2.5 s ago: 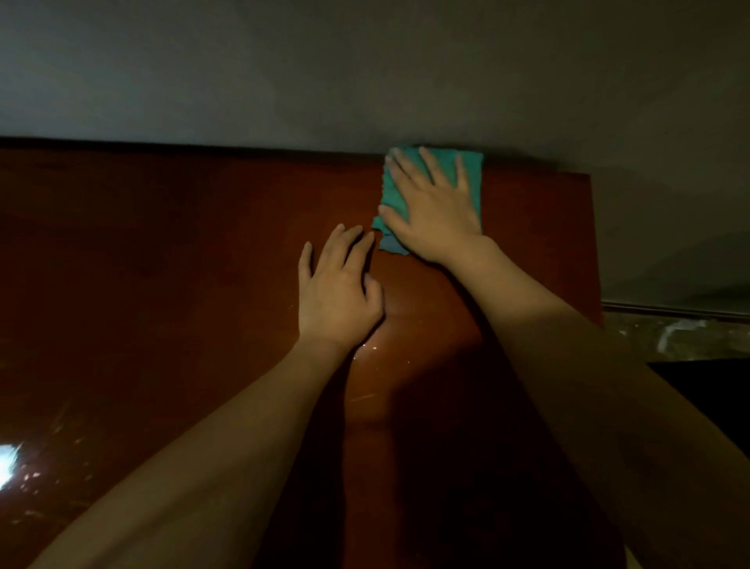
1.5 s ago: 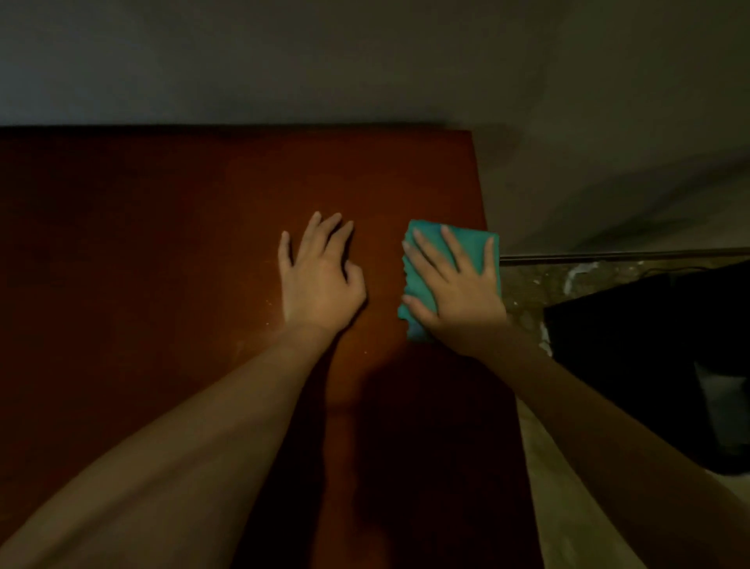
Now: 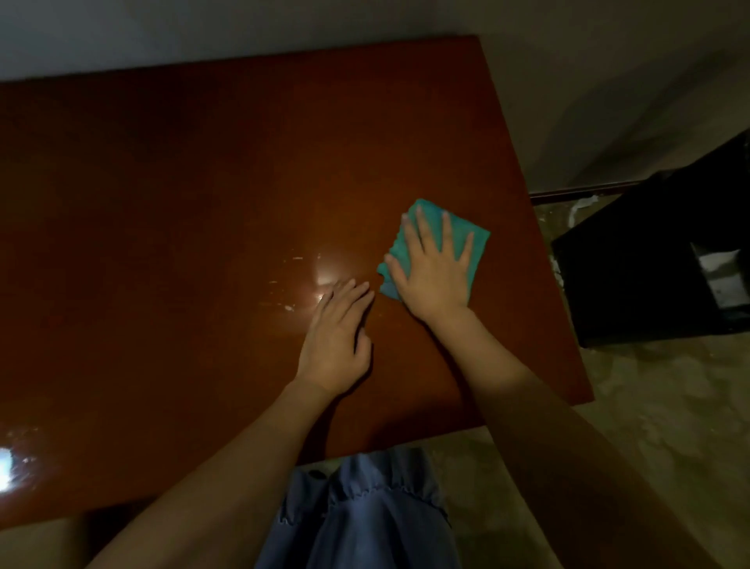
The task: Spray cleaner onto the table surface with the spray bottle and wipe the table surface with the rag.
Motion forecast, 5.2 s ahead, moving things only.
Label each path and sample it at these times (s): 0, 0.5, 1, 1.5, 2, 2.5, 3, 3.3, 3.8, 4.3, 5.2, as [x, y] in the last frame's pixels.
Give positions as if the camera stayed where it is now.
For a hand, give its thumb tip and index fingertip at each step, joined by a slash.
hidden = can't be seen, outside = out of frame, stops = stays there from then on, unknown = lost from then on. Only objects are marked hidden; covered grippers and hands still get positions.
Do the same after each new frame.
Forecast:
teal cleaning rag: [435, 251] [500, 361] [434, 321] [525, 396] [549, 323] [507, 179] [474, 91] [462, 60] [364, 67] [126, 91] outside
left hand: [360, 325]/[368, 290] [342, 378]/[343, 331] [325, 398]/[328, 353] [392, 367]/[402, 324] [432, 296]/[436, 259] [397, 183]/[394, 152] [342, 126]/[341, 96] [300, 116]/[299, 87] [218, 118]/[215, 88] outside outside
right hand: [388, 253]/[407, 210] [455, 364]/[463, 320] [384, 320]/[405, 274] [477, 398]/[502, 347] [510, 317]/[527, 288] [473, 176]/[490, 145] [441, 90]/[464, 58] [428, 57]/[451, 29] [322, 66]/[342, 32] [76, 96]/[98, 56] outside

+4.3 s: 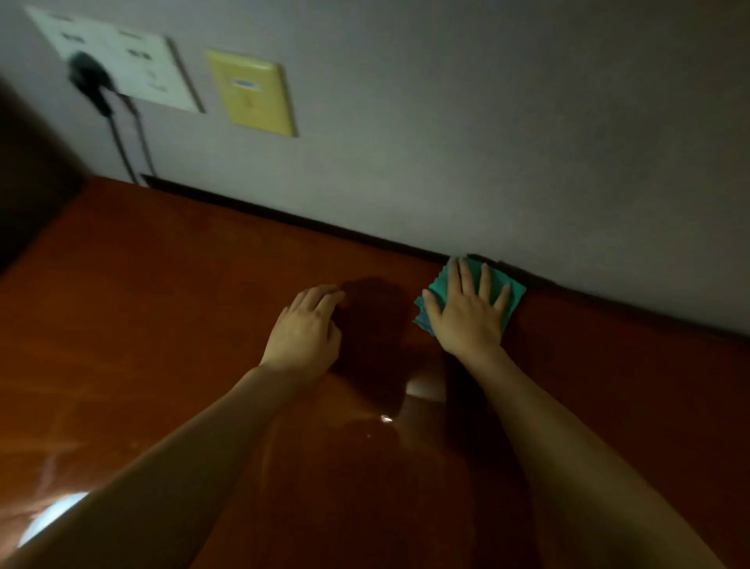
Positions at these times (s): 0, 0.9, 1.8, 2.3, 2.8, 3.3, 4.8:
teal cleaning rag: [470, 299] [82, 211] [288, 298] [591, 377] outside outside [77, 263]
left hand: [333, 314]/[342, 284] outside/[12, 260] [198, 335]/[206, 300] [499, 407]/[501, 368] [702, 472]/[697, 430] [713, 510]/[710, 468] outside
right hand: [426, 288]/[454, 256] [25, 224]/[42, 193] [243, 311]/[253, 262] [545, 372]/[560, 331] outside outside [23, 284]/[45, 237]

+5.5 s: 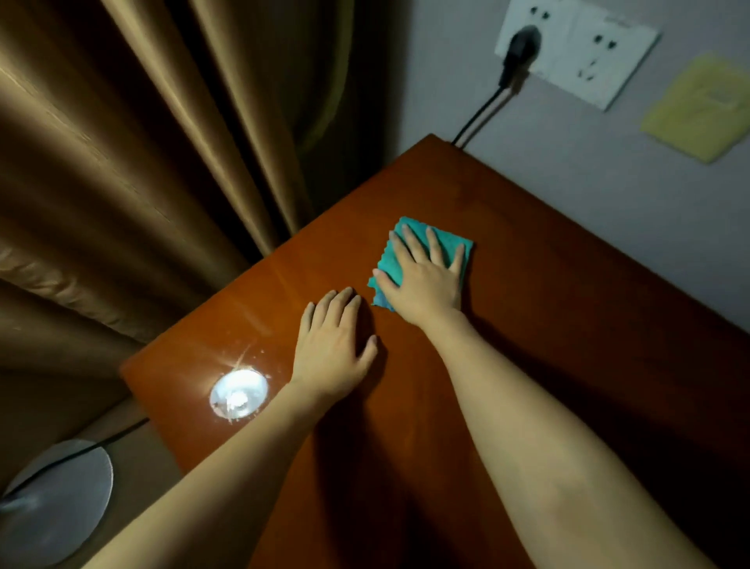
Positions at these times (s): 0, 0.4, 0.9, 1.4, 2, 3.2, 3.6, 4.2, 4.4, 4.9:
teal cleaning rag: [423, 265] [653, 415] outside outside outside [445, 277] [350, 216] [371, 269] [434, 315] [747, 552]
left hand: [378, 330]/[359, 286] [585, 481]/[558, 411] outside outside outside [366, 337]/[359, 306] [286, 288]/[280, 253] [308, 329]/[295, 286] [368, 370]/[357, 320] outside/[621, 511]
right hand: [377, 266]/[392, 225] [597, 403]/[623, 355] outside outside outside [397, 276]/[429, 235] [307, 220]/[334, 184] [329, 277]/[348, 235] [387, 319]/[410, 273] [679, 528]/[715, 471]

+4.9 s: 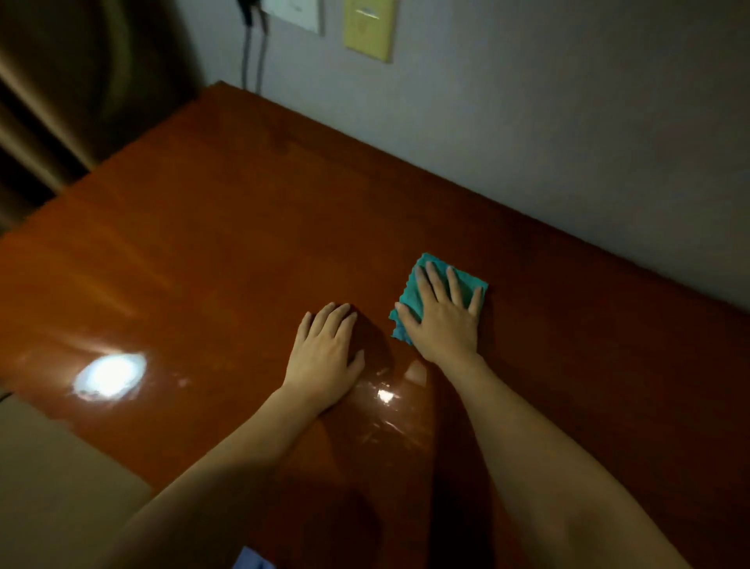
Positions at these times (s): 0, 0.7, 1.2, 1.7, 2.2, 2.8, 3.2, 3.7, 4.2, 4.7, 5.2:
teal cleaning rag: [439, 300] outside outside [624, 428] [351, 274] [107, 176] [46, 210] [113, 235] [371, 332] [666, 464] outside
left hand: [369, 339]/[358, 296] [687, 489]/[675, 437] [708, 521]/[698, 465] [527, 426]/[512, 376] [248, 305]/[240, 270] outside outside [44, 294]/[22, 265] [316, 378]/[299, 333] [578, 482]/[561, 425] [699, 566]/[682, 499]
right hand: [399, 299]/[420, 260] [749, 457]/outside outside [583, 419]/[595, 374] [307, 279]/[330, 239] [63, 190]/[80, 157] outside/[13, 217] [76, 258]/[77, 216] [330, 343]/[345, 297] [620, 455]/[641, 412] outside

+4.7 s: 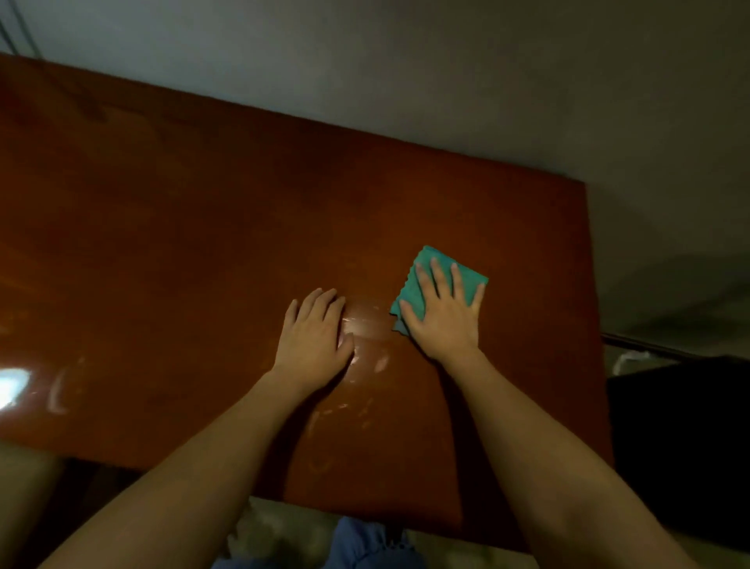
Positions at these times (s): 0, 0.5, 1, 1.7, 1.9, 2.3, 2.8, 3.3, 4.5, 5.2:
teal cleaning rag: [439, 293] [575, 338] [573, 361] [195, 259] [55, 241] outside outside outside [585, 414] [420, 412]
left hand: [355, 322]/[343, 284] [457, 358]/[449, 315] [399, 339]/[393, 299] [99, 300]/[82, 265] outside outside outside outside [454, 443]/[443, 393] [320, 398]/[308, 351]
right hand: [402, 297]/[419, 259] [538, 332]/[560, 301] [534, 361]/[557, 323] [149, 279]/[178, 235] [3, 264]/[35, 219] outside outside outside [542, 399]/[577, 368] [370, 422]/[404, 367]

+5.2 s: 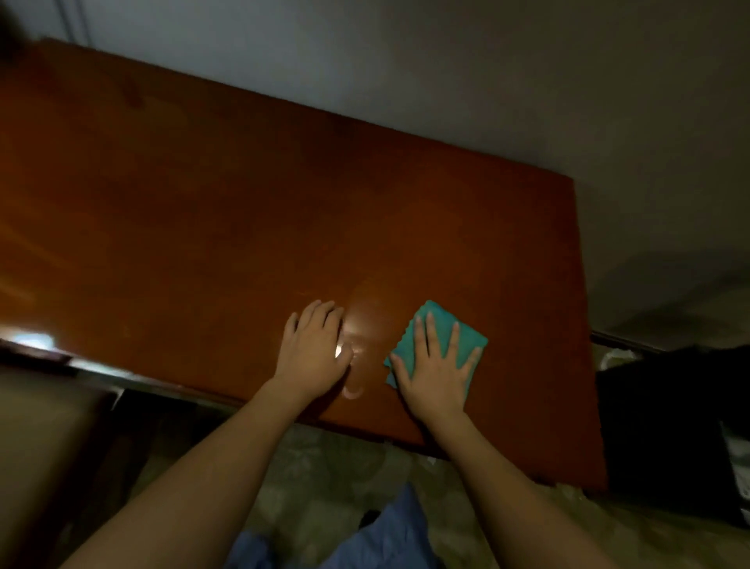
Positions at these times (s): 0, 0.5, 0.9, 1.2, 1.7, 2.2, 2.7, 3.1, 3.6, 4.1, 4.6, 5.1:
teal cleaning rag: [436, 348] [167, 274] outside outside outside outside [246, 312] [473, 371] [593, 439] [442, 400] [155, 314] outside
left hand: [353, 332]/[342, 296] [56, 280]/[37, 252] outside outside outside outside [157, 337]/[139, 303] [385, 358]/[376, 318] [483, 398]/[479, 353] [364, 364]/[356, 320] [49, 336]/[29, 305] outside
right hand: [395, 353]/[422, 315] [112, 291]/[154, 252] outside outside outside outside [201, 332]/[213, 286] [428, 373]/[448, 333] [556, 429]/[582, 395] [395, 412]/[418, 361] [102, 343]/[126, 291] outside

